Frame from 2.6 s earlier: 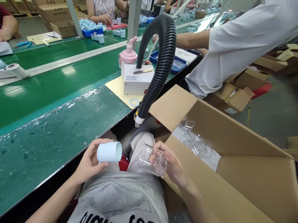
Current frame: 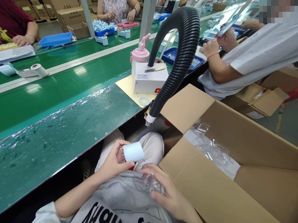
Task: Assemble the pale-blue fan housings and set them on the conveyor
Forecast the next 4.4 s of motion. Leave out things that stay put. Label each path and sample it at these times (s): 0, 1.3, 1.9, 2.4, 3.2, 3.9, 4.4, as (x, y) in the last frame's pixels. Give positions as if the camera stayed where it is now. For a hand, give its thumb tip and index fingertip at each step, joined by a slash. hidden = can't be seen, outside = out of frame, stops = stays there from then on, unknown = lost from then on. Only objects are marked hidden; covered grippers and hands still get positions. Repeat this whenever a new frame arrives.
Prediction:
pale-blue fan housing: (134, 152) (126, 155) (125, 157) (125, 156) (109, 156) (129, 157) (133, 159)
clear plastic shell: (148, 183) (138, 178) (136, 178) (136, 177) (123, 155) (141, 151) (145, 157)
left hand: (135, 163)/(128, 146) (133, 154)/(127, 150) (134, 158)/(126, 151) (133, 156)/(126, 151) (106, 146)/(113, 149) (136, 166)/(134, 148) (136, 176)/(138, 151)
right hand: (150, 195)/(137, 173) (136, 167)/(127, 171) (136, 168)/(125, 170) (135, 167)/(125, 168) (120, 160)/(113, 147) (139, 159)/(138, 158) (141, 153)/(144, 160)

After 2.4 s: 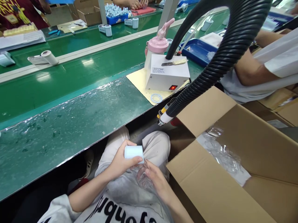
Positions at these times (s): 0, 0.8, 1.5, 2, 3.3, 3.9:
pale-blue fan housing: (134, 154) (119, 152) (136, 155) (141, 158) (139, 159) (139, 160)
clear plastic shell: (145, 177) (133, 153) (149, 149) (154, 157) (152, 157) (148, 161)
left hand: (143, 156)/(134, 149) (114, 141)/(120, 144) (144, 165)/(142, 146) (143, 175)/(146, 150) (139, 180)/(143, 147) (138, 180)/(142, 147)
right hand: (145, 167)/(133, 166) (128, 157)/(121, 143) (146, 158)/(146, 157) (151, 153)/(153, 160) (150, 166)/(145, 150) (150, 147)/(145, 155)

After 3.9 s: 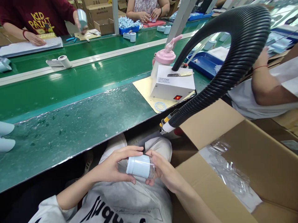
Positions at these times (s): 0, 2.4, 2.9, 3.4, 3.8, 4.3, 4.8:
pale-blue fan housing: (139, 166) (109, 71) stops
pale-blue fan housing: (6, 145) (6, 145) outside (107, 153) (137, 149) (146, 154) (144, 156)
clear plastic shell: (147, 168) (110, 70) stops
clear plastic shell: hidden hidden hidden (147, 153) (152, 155) (158, 153) (155, 158)
left hand: (136, 186)/(143, 154) (78, 104)/(74, 99) (6, 138)/outside (115, 138)/(117, 144) (145, 154)/(142, 146) (145, 167)/(148, 145) (143, 174)/(147, 144)

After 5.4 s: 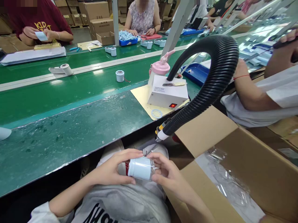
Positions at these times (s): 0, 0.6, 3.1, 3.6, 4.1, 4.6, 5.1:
pale-blue fan housing: (140, 168) (142, 171) (115, 78) stops
pale-blue fan housing: hidden (3, 155) (3, 155) outside (104, 163) (133, 160) (137, 165)
clear plastic shell: (152, 168) (149, 173) (115, 80) stops
clear plastic shell: hidden hidden hidden hidden (139, 162) (148, 161) (150, 168)
left hand: (137, 187)/(144, 155) (137, 190)/(145, 158) (67, 121)/(69, 116) (9, 165)/(16, 153) (105, 145)/(109, 153) (139, 175)/(139, 154) (139, 180)/(142, 153)
right hand: (149, 175)/(146, 159) (153, 159)/(147, 167) unknown

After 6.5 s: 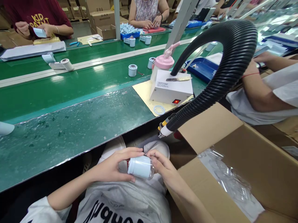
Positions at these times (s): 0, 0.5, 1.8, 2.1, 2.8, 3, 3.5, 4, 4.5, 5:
pale-blue fan housing: (140, 167) (140, 170) (151, 169) (154, 172) (138, 162) (146, 159) (141, 153) (143, 159) (142, 165) (143, 167)
clear plastic shell: hidden hidden hidden hidden hidden (224, 163) (153, 159) (156, 160) (157, 169) (157, 169)
left hand: (136, 186)/(144, 154) (136, 186)/(145, 159) (151, 155)/(149, 165) (151, 160)/(152, 162) (140, 150)/(136, 154) (150, 148)/(145, 155) (149, 162)/(147, 149) (142, 172)/(147, 150) (142, 185)/(148, 151) (140, 187)/(149, 155)
right hand: (151, 157)/(146, 160) (149, 153)/(144, 164) outside outside unknown

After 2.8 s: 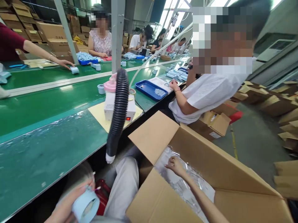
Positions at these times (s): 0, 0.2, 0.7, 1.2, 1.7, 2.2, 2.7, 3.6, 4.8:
pale-blue fan housing: (86, 206) (98, 197) (91, 190) (89, 199) (85, 211) (83, 216) (84, 218) (87, 216) outside
clear plastic shell: hidden (169, 170) (109, 191) (101, 196) (101, 209) (99, 210) (97, 217) (95, 214) (89, 222)
left hand: (92, 186)/(92, 191) (104, 178)/(102, 188) (98, 200)/(100, 181) (88, 221)/(100, 182) outside/(96, 186) outside/(94, 193) outside/(94, 195) outside/(91, 199) outside/(86, 201)

